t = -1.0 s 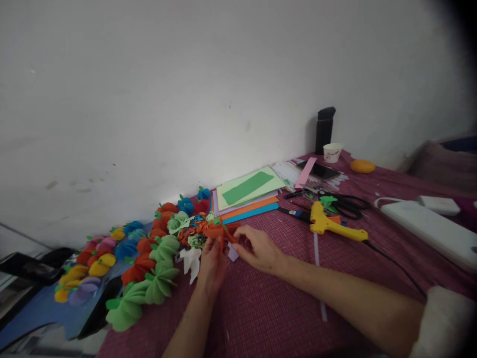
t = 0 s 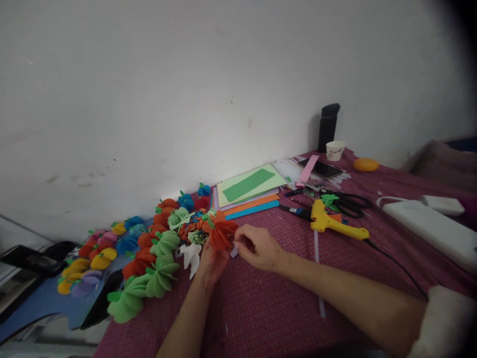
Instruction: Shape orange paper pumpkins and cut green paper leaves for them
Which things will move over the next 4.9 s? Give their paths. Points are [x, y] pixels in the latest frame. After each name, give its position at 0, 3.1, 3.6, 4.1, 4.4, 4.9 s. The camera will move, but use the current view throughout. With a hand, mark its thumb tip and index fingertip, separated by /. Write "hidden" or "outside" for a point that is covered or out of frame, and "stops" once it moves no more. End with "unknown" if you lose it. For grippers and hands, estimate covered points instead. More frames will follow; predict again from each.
orange paper pumpkin with green stem: [219, 232] [225, 240] [233, 241] [252, 250] [254, 254] [254, 255]
left hand: [223, 236]/[223, 229] [223, 244]/[224, 238] [231, 245]/[226, 243] [246, 269]/[246, 257] stops
right hand: [239, 245]/[236, 242] [239, 250]/[233, 247] [241, 238]/[238, 239] [257, 244]/[254, 248] [260, 249]/[255, 251] [264, 238]/[253, 237]

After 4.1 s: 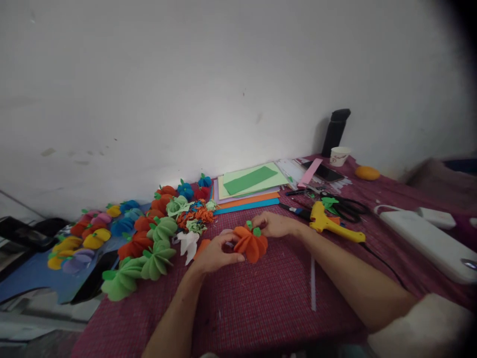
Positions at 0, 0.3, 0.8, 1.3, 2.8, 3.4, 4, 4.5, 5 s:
right hand: [256, 237]/[253, 241] [258, 242]/[252, 244] [263, 232]/[253, 230] [268, 237]/[260, 235] [272, 243]/[267, 243] [271, 242]/[266, 243] [271, 246]/[265, 246] [272, 247]/[266, 247] [271, 247]/[268, 243]

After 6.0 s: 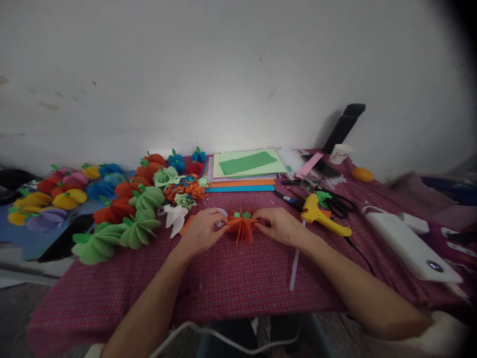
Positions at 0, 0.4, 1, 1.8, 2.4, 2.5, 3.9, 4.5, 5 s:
orange paper pumpkin with green stem: [242, 228] [242, 228] [241, 227] [241, 226] [242, 223] [242, 223] [240, 224] [180, 257] [96, 285]
left hand: [229, 226]/[229, 227] [230, 228]/[228, 225] [235, 230]/[234, 226] [239, 231]/[238, 226] [232, 229]/[233, 233] [230, 230]/[232, 234] [228, 230]/[235, 232] [162, 274]/[173, 272] [65, 308]/[86, 299]
right hand: [257, 225]/[253, 224] [260, 223]/[257, 223] [256, 228]/[248, 228] [254, 233]/[249, 231] [256, 227]/[252, 230] [258, 225]/[253, 229] [252, 234]/[248, 233] [210, 282]/[199, 273] [125, 304]/[114, 292]

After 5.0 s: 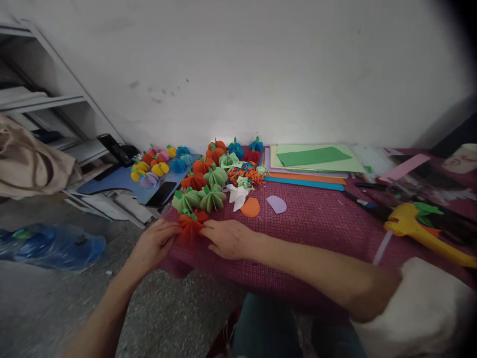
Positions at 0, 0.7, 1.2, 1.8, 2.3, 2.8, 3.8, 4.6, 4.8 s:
orange paper pumpkin with green stem: [192, 227] [176, 227] [174, 227] [171, 227] [171, 227] [171, 227] [171, 227] hidden hidden
left hand: [176, 235]/[185, 234] [153, 242]/[161, 242] [159, 238]/[159, 227] [153, 239]/[156, 228] [157, 248]/[149, 240] [161, 254]/[150, 240] [216, 262]/[215, 246] [302, 202]/[311, 194] [307, 205]/[316, 199]
right hand: [209, 246]/[202, 235] [198, 244]/[190, 244] [196, 241]/[187, 236] [192, 248]/[188, 249] [196, 242]/[190, 239] [193, 246]/[186, 243] [240, 242]/[233, 237] unknown

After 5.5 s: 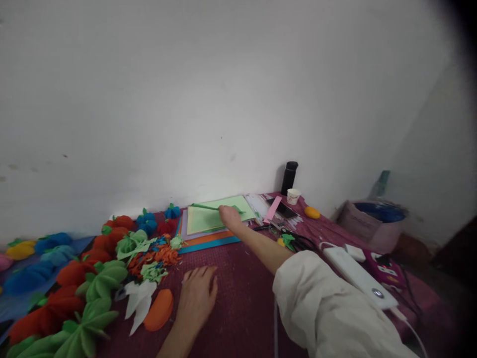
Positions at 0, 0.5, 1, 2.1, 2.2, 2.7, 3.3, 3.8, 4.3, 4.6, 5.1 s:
wide green paper strip: [218, 208] [206, 221] stops
small green paper piece: hidden hidden hidden [235, 291] [236, 292] [242, 294] [230, 293] [230, 292] [206, 268] [213, 275] [220, 279]
black-handled scissors: [297, 241] [297, 241] [297, 241] [297, 241] [297, 241] [297, 241] [292, 234] [313, 232] [255, 285] [238, 283] [242, 285]
left hand: [213, 276]/[218, 269] [213, 277]/[218, 271] [217, 280]/[222, 275] [235, 295]/[236, 299] [236, 295]/[235, 302] [240, 296]/[234, 309] [239, 293]/[231, 307] [238, 294]/[232, 308] [219, 272]/[213, 272] [224, 282]/[218, 280] [230, 286]/[225, 287]
right hand: [219, 217]/[221, 212] [238, 212]/[238, 208] [257, 212]/[259, 209] [240, 294]/[238, 295] [243, 294]/[239, 296] [261, 286]/[255, 284] [303, 250]/[296, 233] [319, 242]/[311, 229] [275, 303]/[270, 284] [252, 302]/[254, 289] [292, 249]/[292, 239]

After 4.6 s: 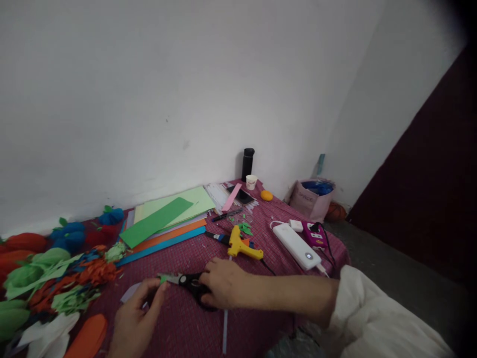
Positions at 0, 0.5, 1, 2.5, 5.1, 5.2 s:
small green paper piece: [163, 280] [171, 281] [173, 283] stops
green paper scraps: [245, 230] [245, 230] hidden [246, 211] [251, 211] [251, 211]
left hand: [168, 288]/[163, 287] [175, 291]/[172, 293] [177, 292]/[174, 293] stops
right hand: [202, 300]/[205, 284] [246, 234]/[247, 225] [243, 228]/[240, 225] [245, 206]/[246, 208] [259, 209]/[261, 214] [260, 207]/[261, 211]

